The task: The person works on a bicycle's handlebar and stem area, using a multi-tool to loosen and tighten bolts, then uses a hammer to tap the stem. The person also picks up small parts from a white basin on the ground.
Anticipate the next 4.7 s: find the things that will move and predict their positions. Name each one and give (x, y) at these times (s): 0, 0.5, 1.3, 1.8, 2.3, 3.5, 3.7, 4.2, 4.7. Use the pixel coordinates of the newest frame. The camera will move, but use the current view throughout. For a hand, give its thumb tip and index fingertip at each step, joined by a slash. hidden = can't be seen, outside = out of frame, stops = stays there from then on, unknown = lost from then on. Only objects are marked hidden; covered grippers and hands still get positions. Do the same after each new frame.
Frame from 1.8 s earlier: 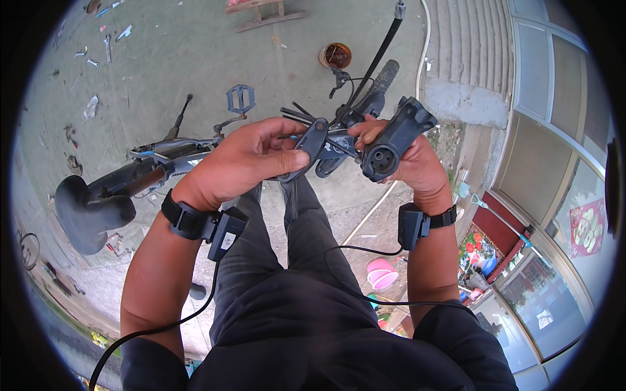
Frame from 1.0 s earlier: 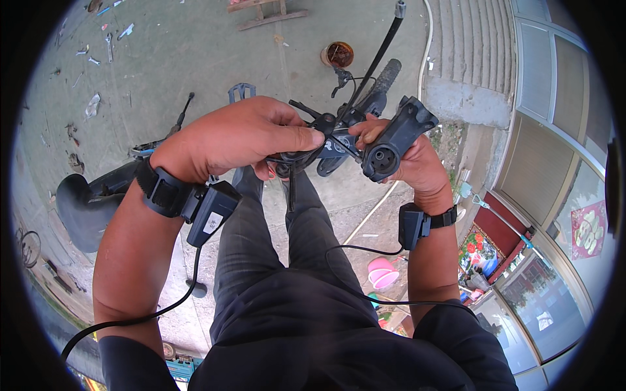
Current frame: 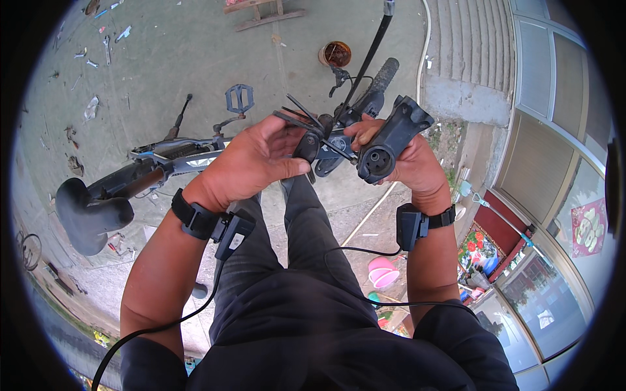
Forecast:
black folding multi-tool: (309, 143) (302, 140) (293, 131) (287, 138) (286, 148) (297, 138) (304, 128) (292, 134) (290, 136)
left hand: (305, 167)/(314, 122) (291, 161)/(312, 119) (261, 142)/(282, 105) (255, 137)/(284, 117) (262, 155)/(296, 134) (277, 143)/(293, 120) (281, 139)/(295, 117) (280, 149)/(300, 118) (281, 156)/(295, 114)

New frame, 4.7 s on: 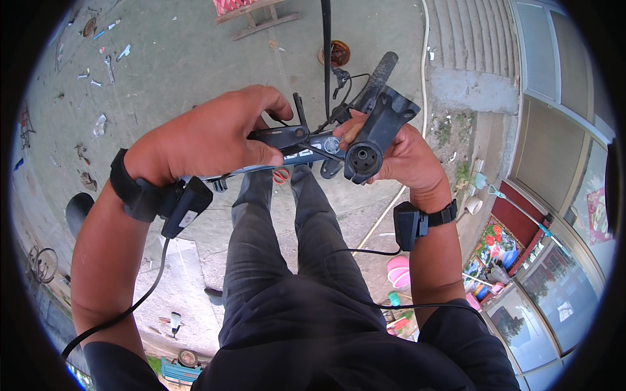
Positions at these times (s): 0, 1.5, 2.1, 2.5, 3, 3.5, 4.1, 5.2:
black folding multi-tool: (280, 138) (288, 136) (296, 125) (303, 105) (308, 103) (291, 120) (284, 135) (284, 149)
bicycle with black stem: (379, 135) (380, 134) (382, 133) (380, 134) (384, 133) stops
left hand: (272, 158)/(284, 115) (281, 162)/(298, 119) (281, 152)/(301, 107) (287, 158)/(293, 93) (297, 127)/(276, 80) (292, 159)/(297, 102) (278, 166)/(290, 113) (255, 138)/(283, 123)

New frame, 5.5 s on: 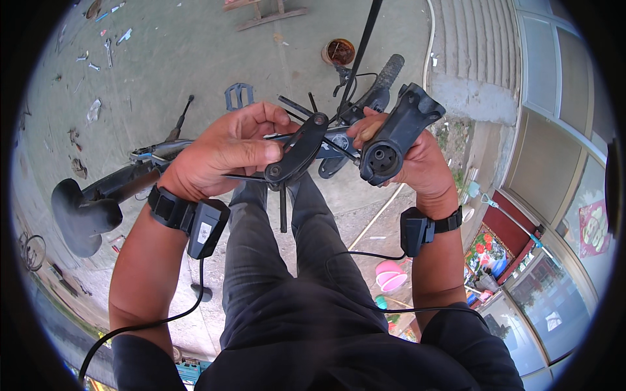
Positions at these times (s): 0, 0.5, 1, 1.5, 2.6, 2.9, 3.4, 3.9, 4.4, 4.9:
black folding multi-tool: (297, 150) (309, 141) (306, 127) (307, 105) (303, 107) (305, 103) (304, 99) (301, 101) (283, 115) (281, 129)
bicycle with black stem: (399, 135) (399, 136) (402, 133) (400, 134) (398, 136) (397, 136) (397, 135) (392, 137) (383, 138) (397, 135)
left hand: (277, 149)/(296, 122) (301, 167)/(323, 121) (288, 153)/(322, 111) (291, 117)/(324, 91) (260, 128)/(299, 90) (275, 101)/(291, 70) (308, 113)/(276, 57) (295, 107)/(276, 93) (290, 141)/(294, 96) (292, 157)/(285, 92)
right hand: (377, 188)/(365, 128) (375, 189)/(365, 135) stops

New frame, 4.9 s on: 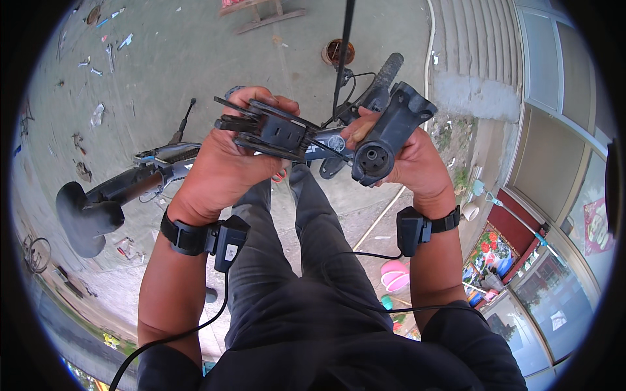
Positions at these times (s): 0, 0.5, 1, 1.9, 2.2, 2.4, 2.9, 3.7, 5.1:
bicycle with black stem: (390, 134) (389, 134) (389, 136) (389, 146) (385, 149) (385, 150) (376, 152) (375, 151) (388, 150)
left hand: (286, 159)/(276, 95) (284, 149)/(273, 96) (283, 143)/(277, 95) (282, 152)/(279, 98) (282, 154)/(279, 102) (282, 156)/(278, 105) (278, 157)/(274, 108) (277, 161)/(272, 109) (286, 163)/(279, 111)
right hand: (372, 187)/(358, 142) (371, 186)/(357, 142) (372, 187)/(357, 146) (371, 193)/(356, 148) (369, 194)/(353, 150) (368, 193)/(354, 152) (357, 195)/(348, 153) (358, 196)/(347, 155) (365, 190)/(360, 162)

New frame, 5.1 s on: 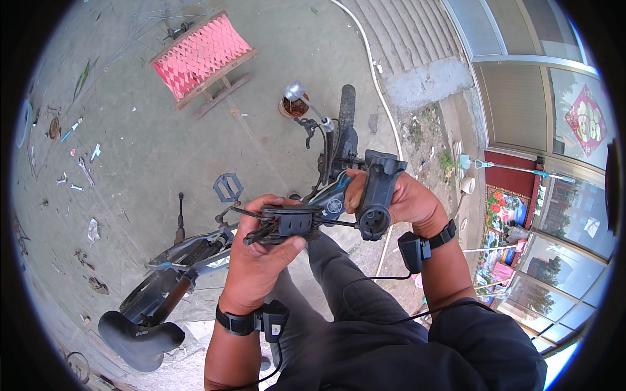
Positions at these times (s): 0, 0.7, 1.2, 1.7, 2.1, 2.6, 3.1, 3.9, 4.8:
black folding multi-tool: (289, 222) (287, 224) (288, 224) (291, 230) (292, 234) (293, 237) (303, 246) (307, 241) (314, 219)
left hand: (303, 241)/(277, 198) (298, 241)/(272, 197) (300, 246)/(272, 201) (304, 261)/(275, 217) (271, 257)/(272, 219) (214, 225)/(279, 215) (270, 270)/(290, 225) (287, 269)/(291, 229) (311, 248)/(306, 206)
right hand: (372, 233)/(359, 213) (379, 240)/(349, 210) (379, 239)/(349, 206) (381, 235)/(349, 205) (379, 234)/(352, 207) (376, 233)/(351, 205) (377, 231)/(358, 209) (374, 237)/(350, 188) (369, 236)/(359, 205)

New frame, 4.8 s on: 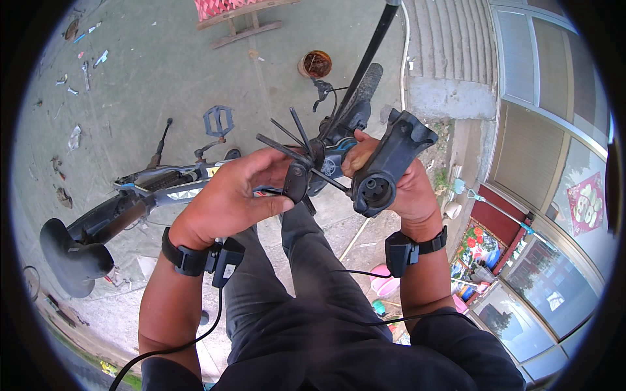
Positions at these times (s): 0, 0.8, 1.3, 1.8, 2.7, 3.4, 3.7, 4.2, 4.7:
black folding multi-tool: (301, 174) (287, 154) (287, 145) (286, 140) (282, 174) (257, 173) (266, 171) (268, 185) (269, 185)
bicycle with black stem: (391, 163) (387, 164) (387, 165) (385, 166) (363, 162) (349, 161) (348, 161) (350, 160) (381, 159)
left hand: (287, 206)/(297, 157) (258, 168)/(296, 135) (252, 152)/(299, 120) (251, 152)/(292, 101) (264, 152)/(268, 144) (238, 207)/(252, 168) (251, 202)/(267, 152) (255, 217)/(268, 177) (258, 212)/(266, 170)
right hand: (359, 212)/(358, 174) (360, 213)/(351, 153) (363, 204)/(354, 167) (364, 207)/(352, 172) (355, 211)/(342, 175) (342, 215)/(330, 170) (339, 214)/(331, 172) (341, 213)/(332, 171) (359, 206)/(349, 169)

